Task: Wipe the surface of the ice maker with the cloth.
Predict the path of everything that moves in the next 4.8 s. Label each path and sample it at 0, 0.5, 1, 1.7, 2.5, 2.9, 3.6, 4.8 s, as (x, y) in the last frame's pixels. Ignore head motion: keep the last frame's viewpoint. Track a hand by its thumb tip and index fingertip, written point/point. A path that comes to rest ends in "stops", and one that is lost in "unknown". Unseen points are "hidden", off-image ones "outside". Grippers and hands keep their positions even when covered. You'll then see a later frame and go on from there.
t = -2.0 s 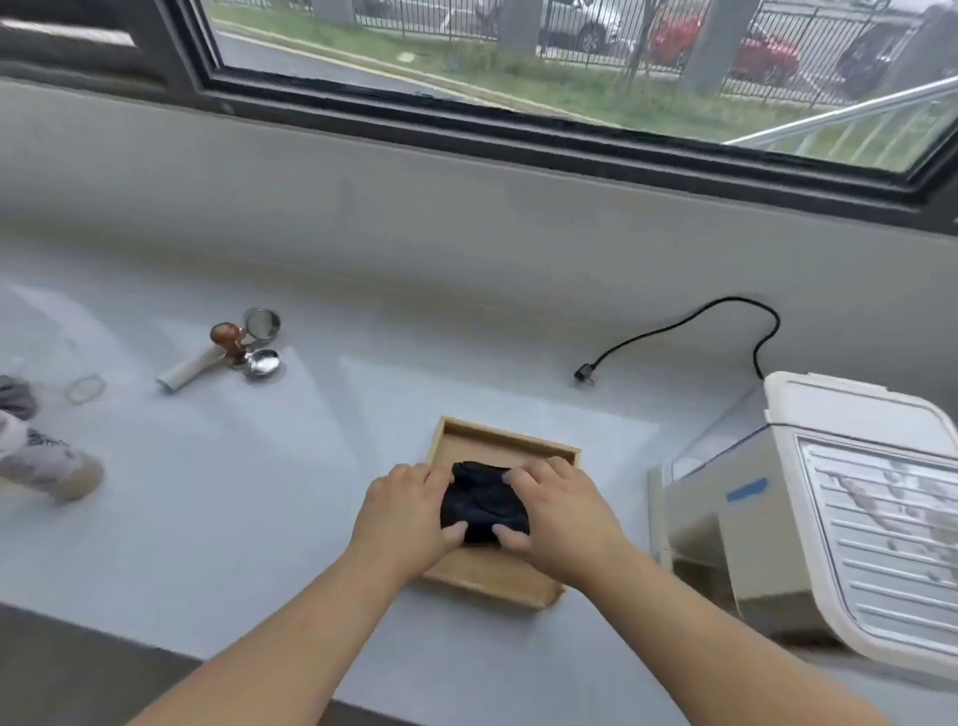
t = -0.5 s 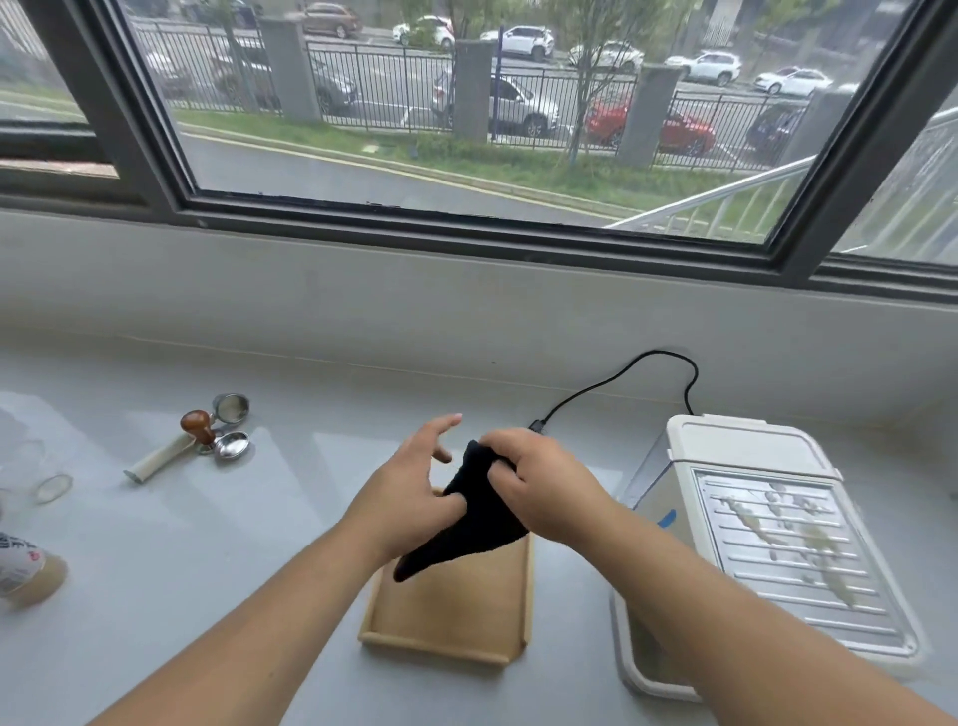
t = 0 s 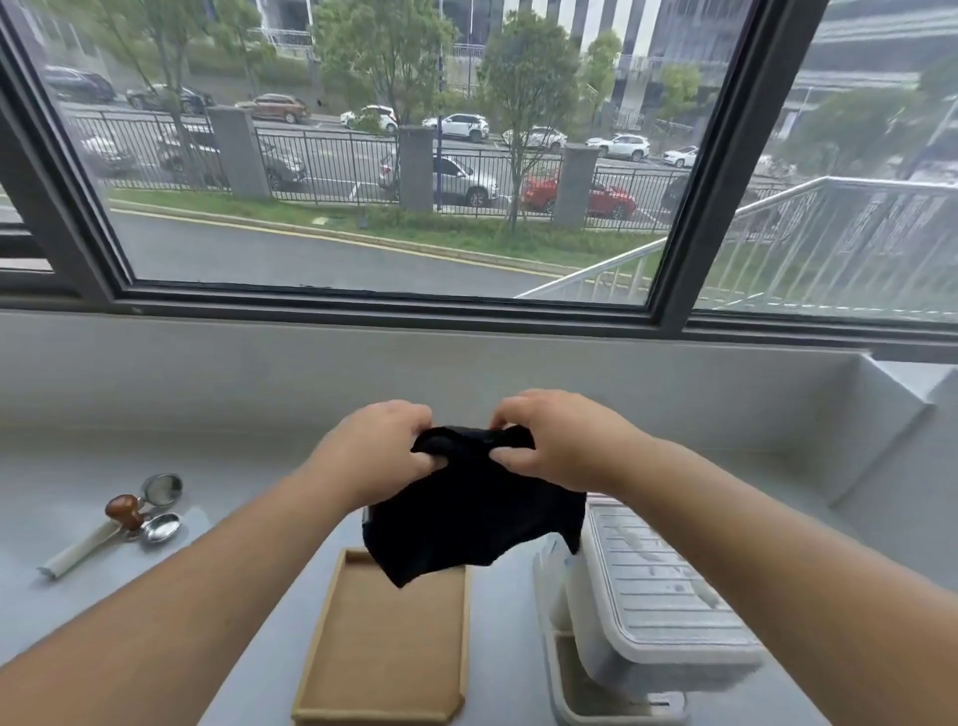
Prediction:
dark navy cloth: (472, 504) (608, 402) (710, 443) (632, 467) (711, 593) (691, 567) (632, 471) (699, 551)
left hand: (441, 454)/(419, 449) (582, 353)/(563, 358) (679, 449)/(656, 404) (666, 513)/(616, 481) (705, 567)/(673, 505) (646, 506)/(625, 474) (649, 497)/(605, 452) (648, 516)/(628, 477)
right hand: (491, 448)/(491, 433) (661, 327)/(664, 354) (728, 358)/(736, 391) (631, 496)/(608, 451) (694, 642)/(660, 586) (715, 597)/(677, 533) (621, 509)/(600, 456) (716, 581)/(678, 523)

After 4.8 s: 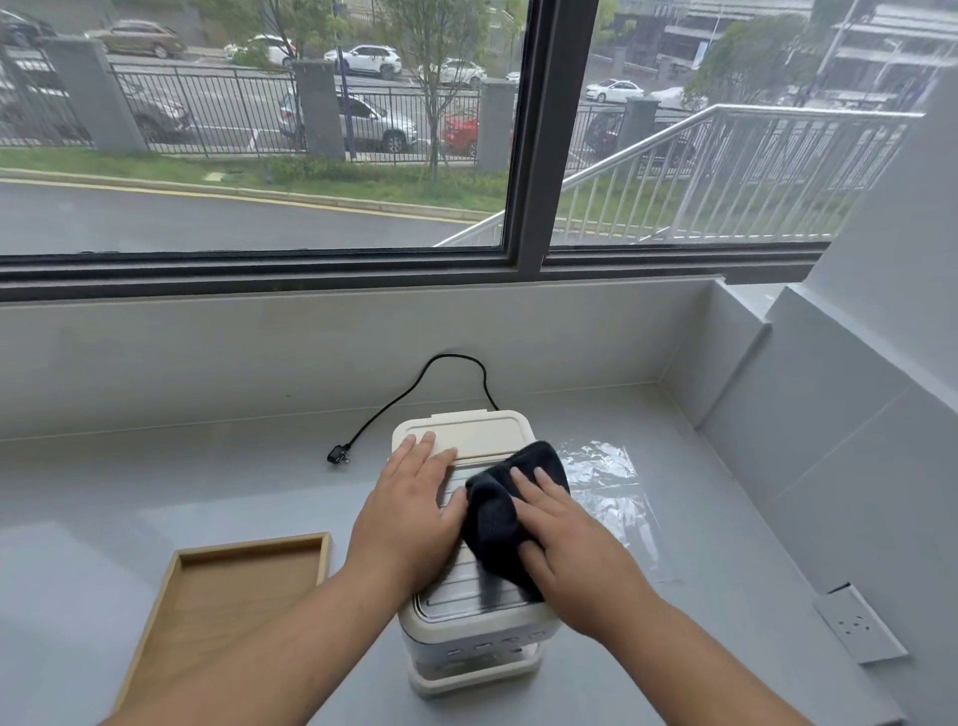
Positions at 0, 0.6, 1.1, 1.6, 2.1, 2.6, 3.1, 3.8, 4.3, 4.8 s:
dark navy cloth: (509, 509) (506, 414) (562, 533) (424, 640) (356, 547) (389, 505) (389, 518) (398, 617) (429, 691) (458, 699)
left hand: (462, 479)/(451, 438) (492, 493)/(452, 440) (492, 494)/(452, 442) (465, 502)/(450, 465) (356, 495)/(357, 486) (380, 484)/(383, 464) (383, 512)/(397, 480) (394, 599)/(386, 591) (419, 632)/(395, 668) (432, 678)/(419, 697)
right hand: (523, 537)/(490, 482) (526, 420)/(506, 405) (585, 564)/(571, 568) (423, 692)/(436, 668) (367, 526)/(357, 501) (431, 523)/(431, 482) (434, 522)/(433, 482) (436, 525)/(434, 482) (488, 538)/(479, 518) outside/(473, 677)

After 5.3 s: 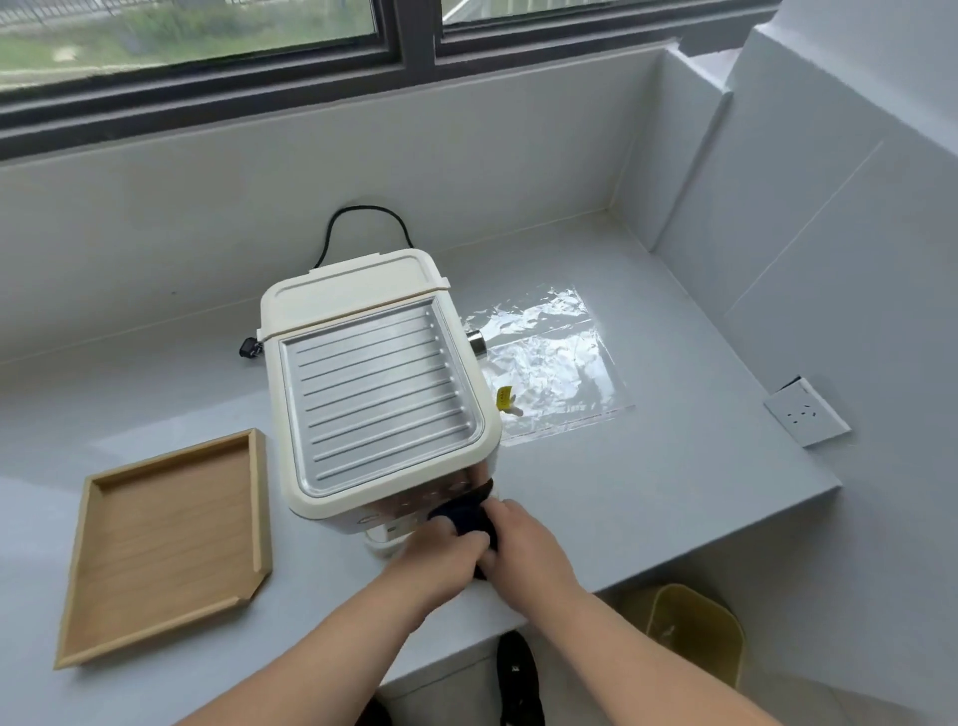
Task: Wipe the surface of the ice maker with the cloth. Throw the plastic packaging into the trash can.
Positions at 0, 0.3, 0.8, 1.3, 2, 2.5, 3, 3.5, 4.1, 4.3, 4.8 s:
dark navy cloth: (467, 519) (496, 465) (489, 456) (474, 399) (449, 258) (380, 324) (370, 387) (398, 389) (367, 360) stops
left hand: (483, 534)/(475, 554) (606, 526)/(590, 500) (458, 346)/(396, 284) (452, 347)/(394, 282) (453, 343)/(393, 280) (331, 355)/(330, 313) (265, 351)/(281, 314) (417, 351)/(405, 258) (584, 306)/(555, 227) (584, 303)/(554, 235) (575, 319)/(552, 267)
right hand: (483, 547)/(479, 529) (524, 504)/(520, 507) (510, 460)/(496, 436) (493, 383)/(474, 385) (459, 274)/(446, 264) (348, 334)/(336, 336) (323, 405)/(293, 341) (488, 368)/(506, 294) (611, 316)/(628, 245) (615, 324)/(626, 263) (567, 391)/(560, 346)

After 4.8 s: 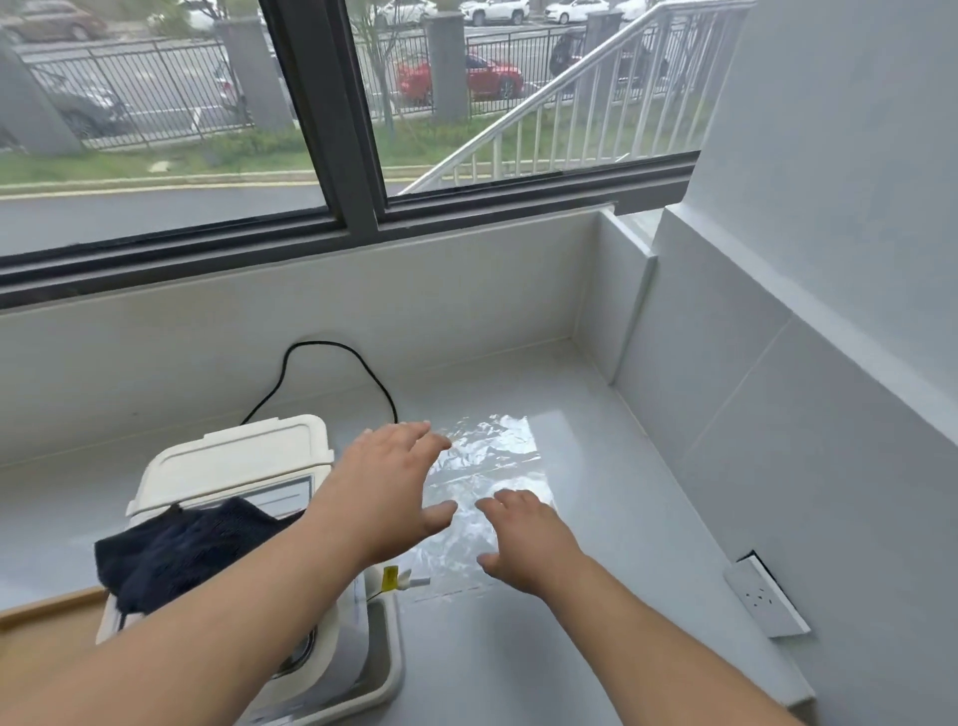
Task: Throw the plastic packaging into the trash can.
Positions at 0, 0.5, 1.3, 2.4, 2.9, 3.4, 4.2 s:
clear plastic packaging: (479, 494) (481, 489) (481, 414) outside outside outside outside
left hand: (458, 499)/(447, 435) (453, 491)/(443, 437) (469, 462)/(423, 381) outside unknown
right hand: (479, 554)/(481, 499) (497, 549)/(491, 544) (513, 423)/(512, 441) outside outside outside outside

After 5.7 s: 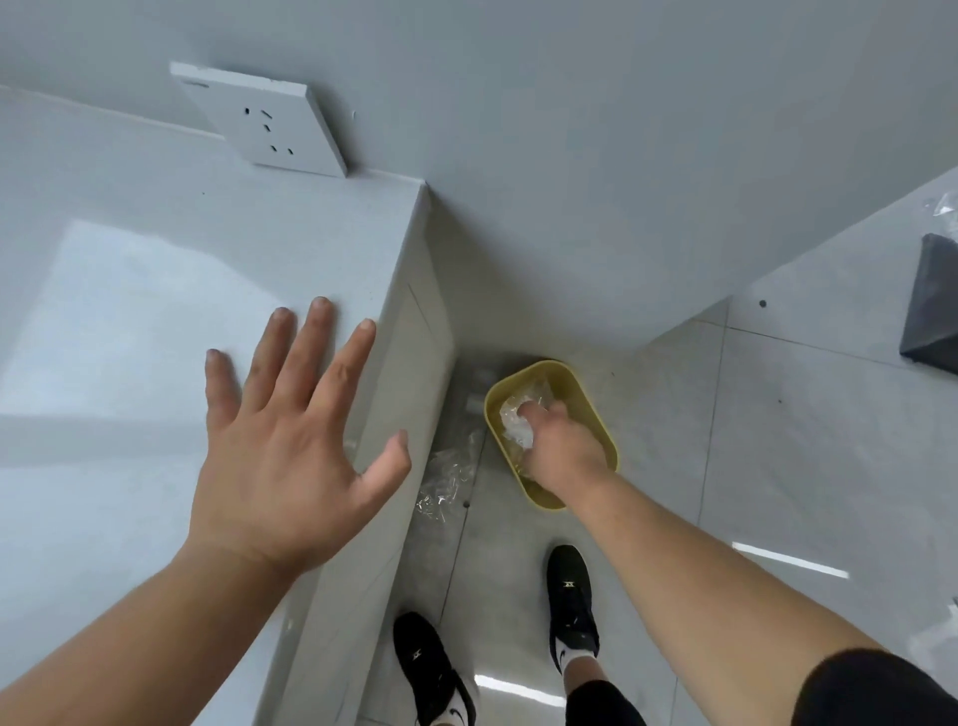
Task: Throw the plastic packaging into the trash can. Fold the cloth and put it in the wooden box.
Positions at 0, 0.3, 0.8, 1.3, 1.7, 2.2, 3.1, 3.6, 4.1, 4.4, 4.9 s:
clear plastic packaging: (521, 424) (524, 430) (526, 444) (544, 459) (544, 459) (544, 459) hidden hidden hidden hidden hidden
left hand: (395, 434)/(353, 327) (398, 431)/(357, 327) (398, 435)/(357, 328) (393, 439)/(351, 331) (403, 446)/(349, 335) (324, 536)/(194, 267) unknown
right hand: (533, 450)/(524, 406) (530, 451)/(531, 406) (541, 451)/(548, 397) (538, 444)/(558, 374) (539, 466)/(570, 371) (531, 497)/(584, 278) unknown

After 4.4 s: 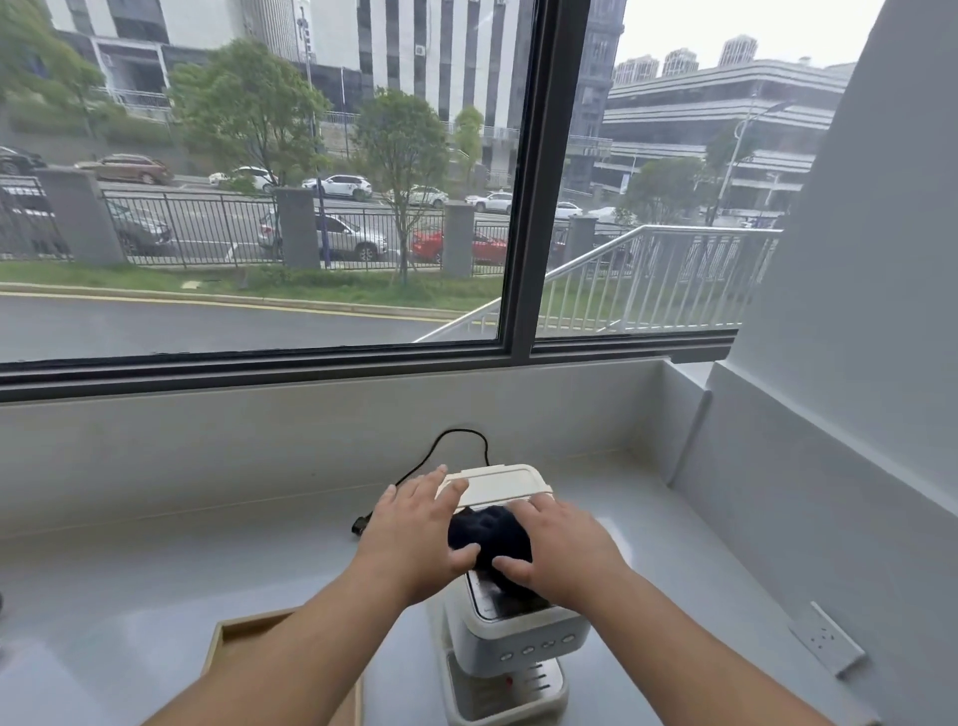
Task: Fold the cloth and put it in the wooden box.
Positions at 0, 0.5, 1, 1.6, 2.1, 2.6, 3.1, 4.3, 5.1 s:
dark navy cloth: (489, 542) (495, 539) (511, 513) (515, 445) (464, 448) (376, 491) (286, 435) (231, 494) (217, 490)
left hand: (477, 543)/(461, 477) (482, 534)/(469, 515) (503, 475)/(506, 449) (494, 404)/(502, 372) (433, 408)/(426, 423) (356, 428)/(374, 447) (248, 383)/(289, 384) (187, 477)/(207, 484) (116, 496)/(142, 457)
right hand: (495, 557)/(510, 513) (500, 504)/(511, 495) (515, 465)/(523, 453) (517, 400)/(541, 401) (485, 408)/(504, 403) (396, 418)/(416, 394) (334, 404)/(273, 475) (221, 440)/(219, 429) (311, 446)/(311, 423)

